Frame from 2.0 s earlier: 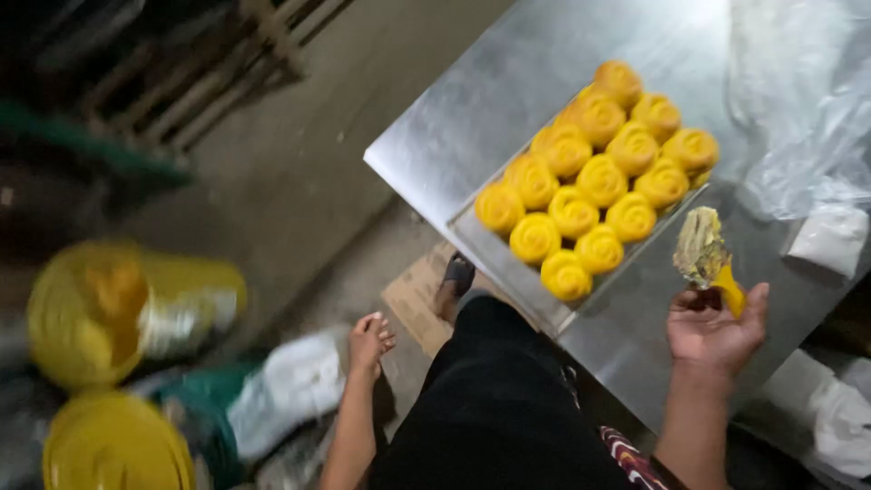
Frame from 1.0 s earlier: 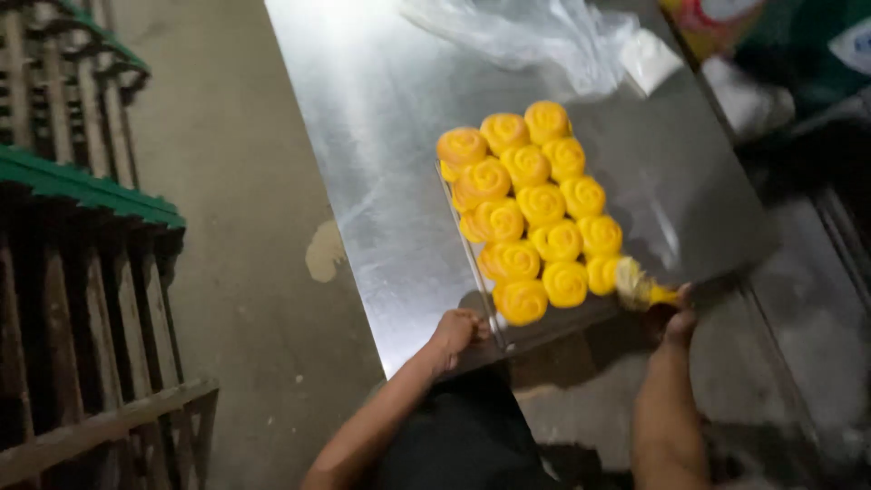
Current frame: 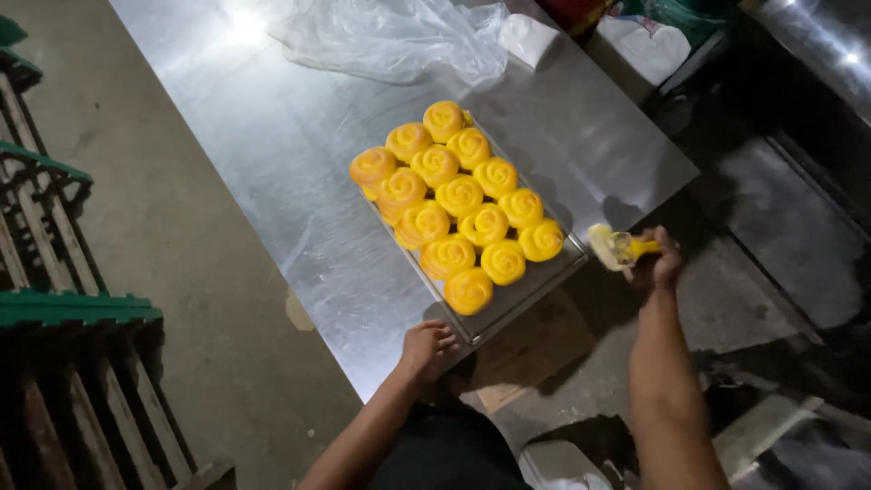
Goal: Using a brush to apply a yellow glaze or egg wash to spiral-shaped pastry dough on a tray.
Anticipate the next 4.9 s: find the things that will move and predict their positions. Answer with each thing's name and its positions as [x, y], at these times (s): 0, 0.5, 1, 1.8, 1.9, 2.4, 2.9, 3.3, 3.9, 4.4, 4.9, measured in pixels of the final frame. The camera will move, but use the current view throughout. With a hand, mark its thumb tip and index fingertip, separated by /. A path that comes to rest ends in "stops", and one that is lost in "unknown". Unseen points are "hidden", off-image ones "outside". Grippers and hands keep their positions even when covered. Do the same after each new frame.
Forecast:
yellow-handled pastry brush: [627, 248] [623, 228] [593, 300] [503, 409] [492, 418] outside outside outside outside outside outside
metal tray of yellow spiral pastries: [463, 215] [473, 193] [479, 179] [490, 233] [490, 242] [502, 246] stops
left hand: [441, 330]/[446, 321] [443, 302]/[448, 296] [397, 263]/[394, 268] [369, 270]/[376, 266] [367, 273]/[375, 270] [341, 298]/[337, 303] [355, 369]/[360, 375] [372, 387]/[373, 386] [347, 388]/[346, 385] [374, 373]/[372, 371] [375, 375]/[374, 373]
right hand: [667, 227]/[651, 238] [647, 195]/[633, 209] [617, 277]/[602, 289] [532, 399]/[522, 406] [520, 410]/[513, 414] outside outside outside outside outside outside

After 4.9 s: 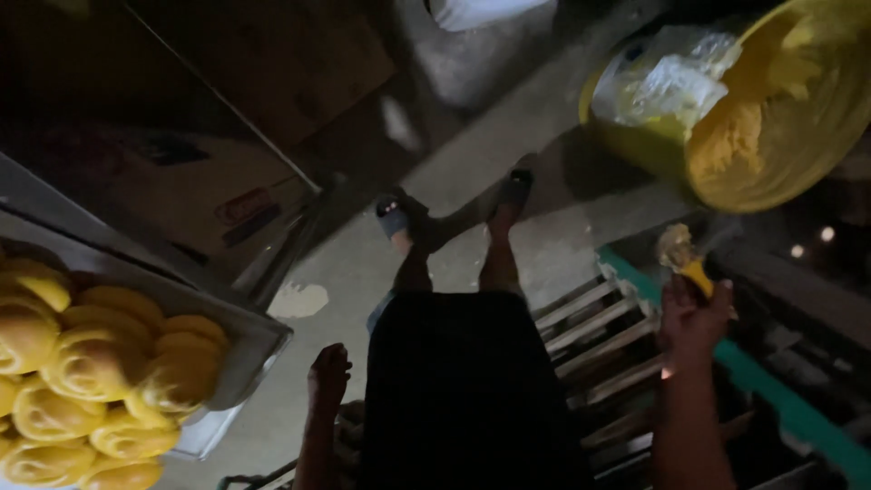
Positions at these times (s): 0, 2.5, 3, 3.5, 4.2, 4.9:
yellow-handled pastry brush: [690, 265] [625, 99] [642, 109] [775, 153] [245, 228] outside
right hand: [726, 283]/[698, 267] [629, 95]/[634, 94] [660, 94]/[655, 96] [813, 147]/[787, 131] [263, 201]/[242, 210] outside

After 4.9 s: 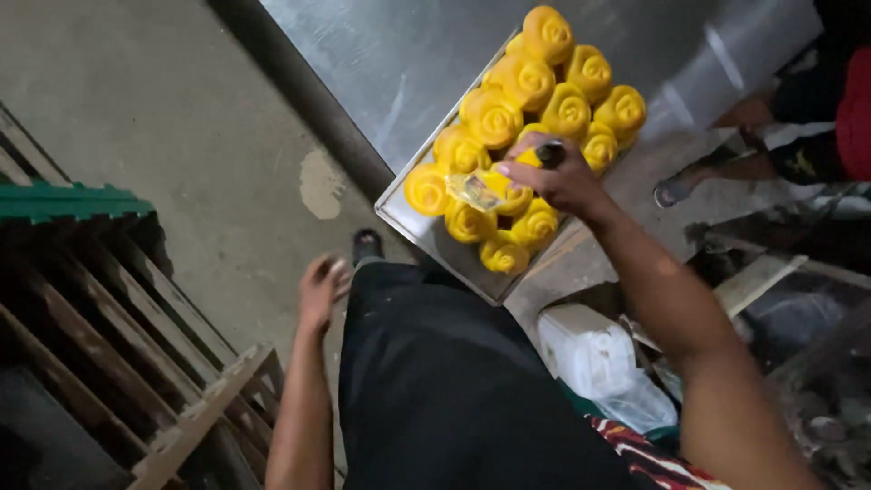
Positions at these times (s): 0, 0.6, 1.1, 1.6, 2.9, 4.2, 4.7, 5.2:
yellow-handled pastry brush: [504, 177] [468, 211] [492, 173] [539, 151] [640, 36] [611, 204] [484, 150] [509, 188]
metal tray of yellow spiral pastries: [517, 157] [517, 157] [517, 157] [517, 157] [517, 157] [533, 173] [535, 152] [545, 146]
left hand: [339, 264]/[335, 256] [337, 397]/[348, 404] [304, 363]/[303, 368] [317, 376]/[316, 384] [277, 289]/[274, 292] [407, 242]/[404, 241] [398, 207]/[395, 201] [403, 195]/[418, 170]
right hand: [505, 173]/[513, 166] [555, 72]/[567, 66] [530, 162]/[531, 152] [560, 132]/[559, 125] outside/[701, 9] [629, 203]/[630, 213] [488, 149]/[494, 150] [503, 182]/[508, 180]

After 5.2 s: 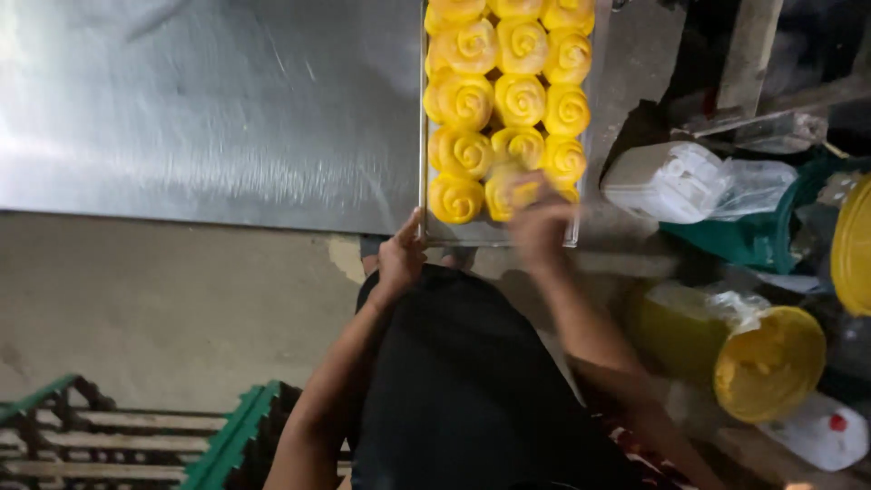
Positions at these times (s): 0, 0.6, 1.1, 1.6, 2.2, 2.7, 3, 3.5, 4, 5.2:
yellow-handled pastry brush: [517, 189] [512, 217] [517, 136] [463, 212] [566, 108] [522, 189] [495, 213] [484, 227] [481, 227] [504, 242]
left hand: [420, 237]/[415, 208] [262, 202]/[281, 208] [254, 221]/[277, 229] [253, 220]/[274, 228] [257, 220]/[277, 226] [371, 186]/[366, 163] [433, 198]/[423, 177] [380, 212]/[373, 200] [416, 216]/[399, 191] [348, 313]/[326, 305]
right hand: [507, 187]/[512, 184] [511, 224]/[517, 221] [524, 111]/[536, 106] [464, 232]/[465, 226] [571, 97]/[582, 101] [531, 229]/[539, 210] [513, 251]/[512, 235] [503, 272]/[502, 251] [504, 274]/[498, 255] [505, 256]/[507, 249]

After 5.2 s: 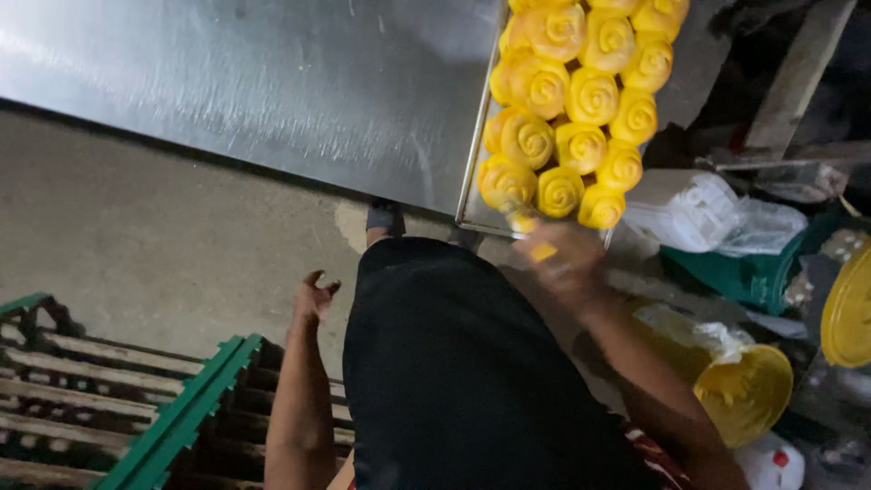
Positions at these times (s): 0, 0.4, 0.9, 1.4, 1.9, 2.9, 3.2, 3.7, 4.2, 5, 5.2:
yellow-handled pastry brush: [531, 231] [596, 221] [633, 130] outside outside outside outside outside [621, 20] [727, 186] [732, 231]
left hand: [344, 277]/[323, 266] [300, 284]/[303, 279] [332, 271]/[327, 259] [349, 300]/[347, 291] [353, 290]/[347, 286] [352, 297]/[344, 294] [353, 292]/[342, 289] [354, 291]/[346, 290] [347, 295]/[341, 293] [346, 285]/[352, 288] [358, 280]/[366, 274]
right hand: [529, 246]/[533, 239] [595, 227]/[602, 224] [632, 118]/[642, 124] outside outside outside outside outside [617, 3]/[627, 6] [777, 176]/[776, 180] [782, 234]/[776, 237]

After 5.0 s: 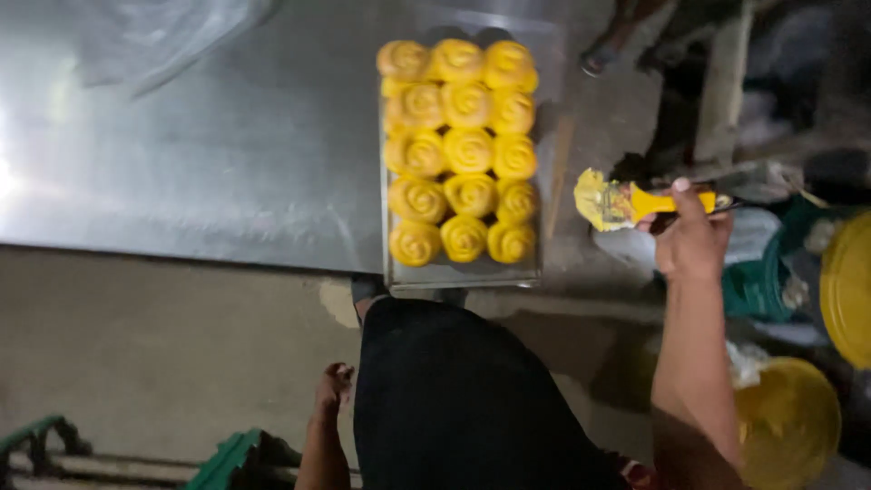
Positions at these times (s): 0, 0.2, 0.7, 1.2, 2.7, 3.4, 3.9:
yellow-handled pastry brush: [640, 204] [664, 243] [657, 360] [681, 396] outside outside [704, 427]
metal tray of yellow spiral pastries: [460, 161] [460, 161] [465, 185] [467, 179] [363, 158] [363, 158] hidden
left hand: [343, 357]/[351, 360] [353, 351]/[361, 344] [450, 317]/[448, 317] [445, 285]/[453, 287] [512, 378]/[496, 382] [576, 403]/[556, 395] [551, 394]/[534, 389]
right hand: [677, 187]/[681, 190] [709, 237]/[706, 241] [696, 369]/[689, 368] [720, 406]/[710, 404] outside outside [718, 429]/[713, 433]

